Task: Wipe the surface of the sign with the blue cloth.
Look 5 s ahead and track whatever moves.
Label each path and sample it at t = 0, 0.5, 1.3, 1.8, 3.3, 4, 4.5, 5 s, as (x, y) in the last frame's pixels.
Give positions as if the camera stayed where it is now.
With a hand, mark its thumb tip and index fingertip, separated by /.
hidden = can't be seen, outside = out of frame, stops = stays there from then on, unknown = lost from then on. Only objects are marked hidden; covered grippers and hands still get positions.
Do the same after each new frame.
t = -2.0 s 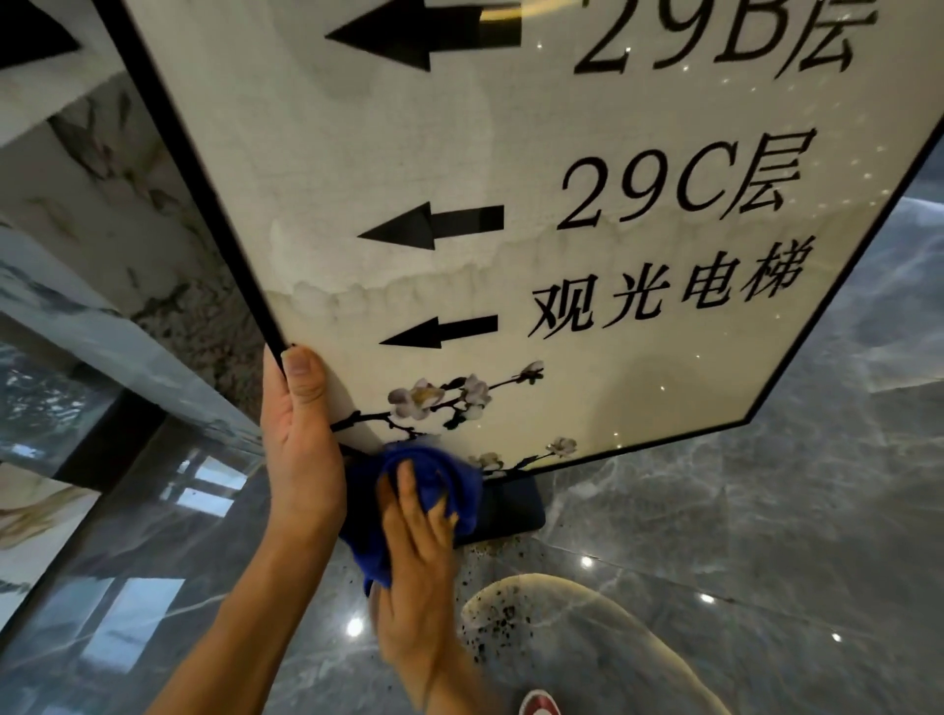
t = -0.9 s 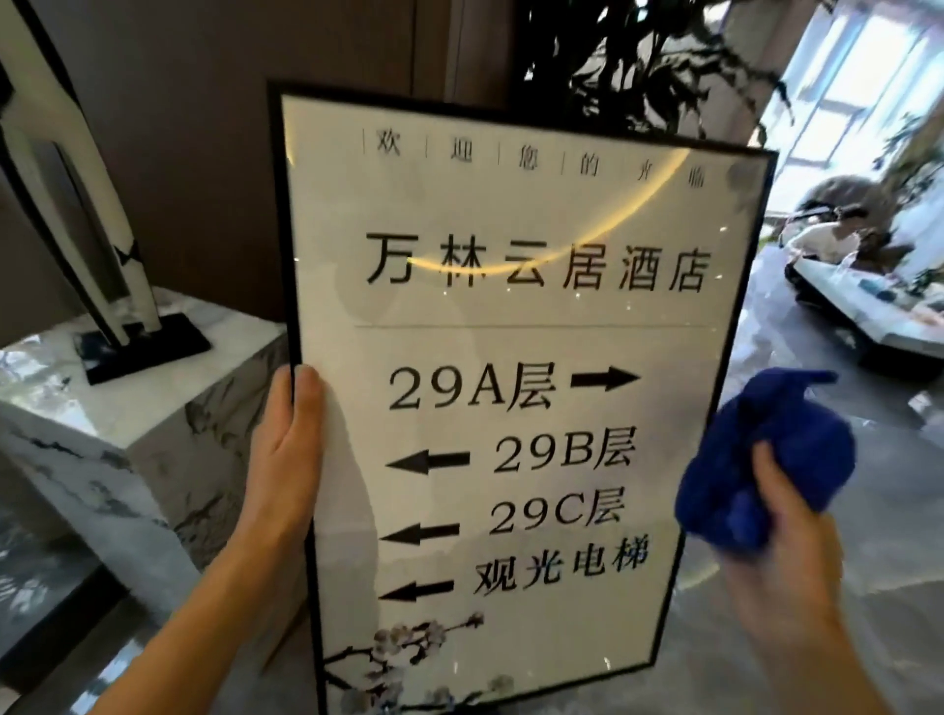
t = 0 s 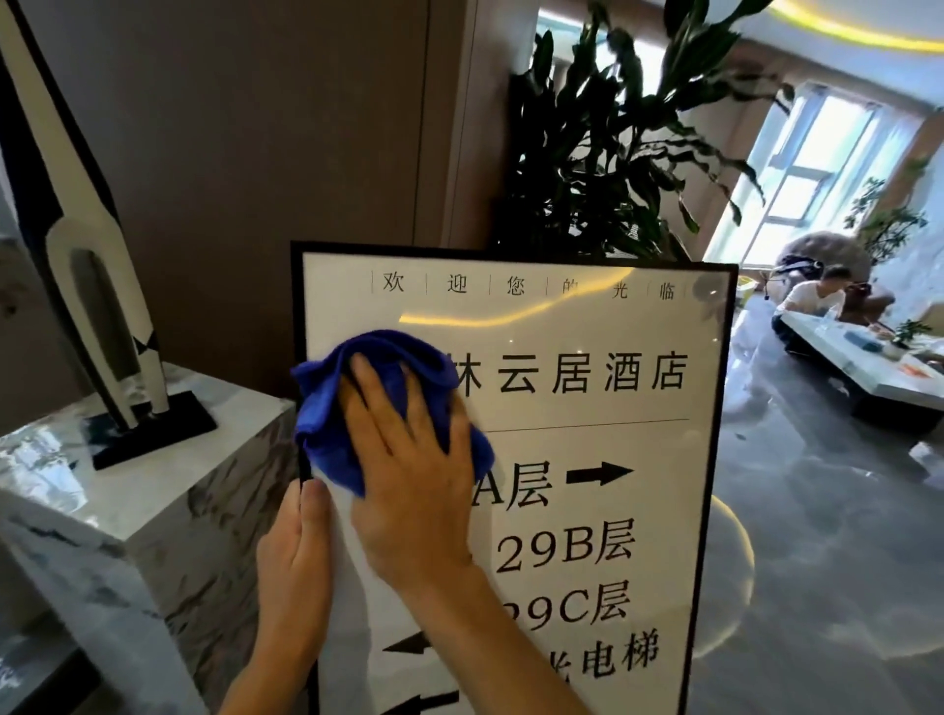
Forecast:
blue cloth: (383, 401) (692, 352) (697, 450) (427, 595) (583, 576) outside outside outside
left hand: (306, 481)/(336, 508) (312, 489)/(343, 502) (309, 487)/(332, 520) (303, 492)/(332, 514) (319, 656)/(350, 672) (332, 666)/(361, 643) outside outside
right hand: (356, 457)/(349, 371) (644, 391)/(697, 319) (661, 488)/(721, 422) (390, 656)/(403, 562) (568, 608)/(565, 552) outside outside outside

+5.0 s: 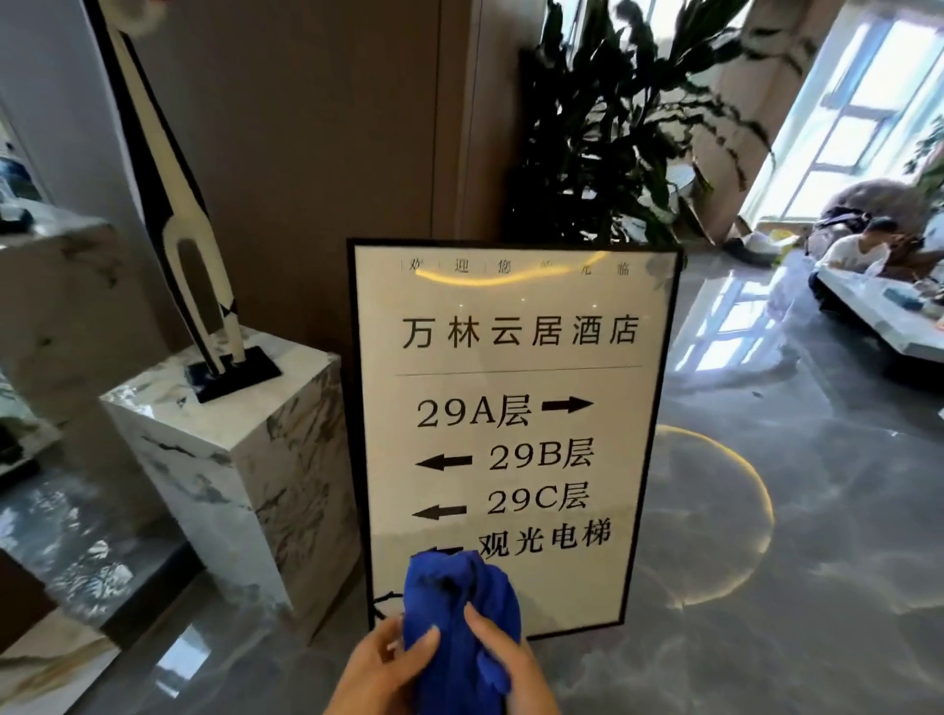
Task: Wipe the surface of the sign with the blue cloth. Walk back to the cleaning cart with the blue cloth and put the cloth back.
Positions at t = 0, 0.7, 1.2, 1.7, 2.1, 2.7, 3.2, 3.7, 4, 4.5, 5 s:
blue cloth: (459, 631) (522, 601) (554, 561) (597, 450) (648, 370) (626, 438) (583, 615) outside hidden hidden hidden
left hand: (438, 635)/(437, 626) (495, 590)/(446, 504) (499, 547)/(511, 507) (543, 424)/(553, 410) (583, 341)/(606, 323) (562, 402)/(583, 391) (524, 560)/(531, 558) outside unknown
right hand: (449, 624)/(449, 630) (566, 575)/(597, 505) (595, 552)/(581, 534) (646, 424)/(647, 434) (704, 342)/(699, 349) (682, 422)/(678, 421) (657, 617)/(653, 598) outside unknown

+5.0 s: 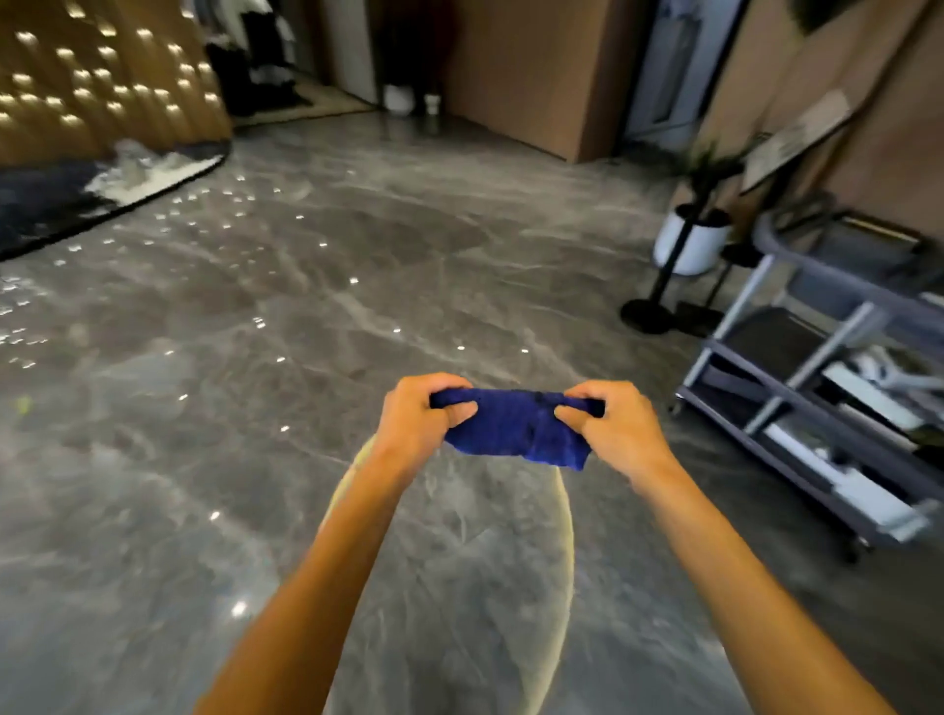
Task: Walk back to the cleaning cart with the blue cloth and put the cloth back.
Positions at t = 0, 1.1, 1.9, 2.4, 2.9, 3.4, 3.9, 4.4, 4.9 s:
blue cloth: (516, 425) outside outside outside outside outside outside outside outside
left hand: (469, 411)/(475, 396) (898, 411)/(915, 399) outside outside outside outside outside outside outside
right hand: (559, 412)/(554, 406) outside outside outside outside outside outside outside outside

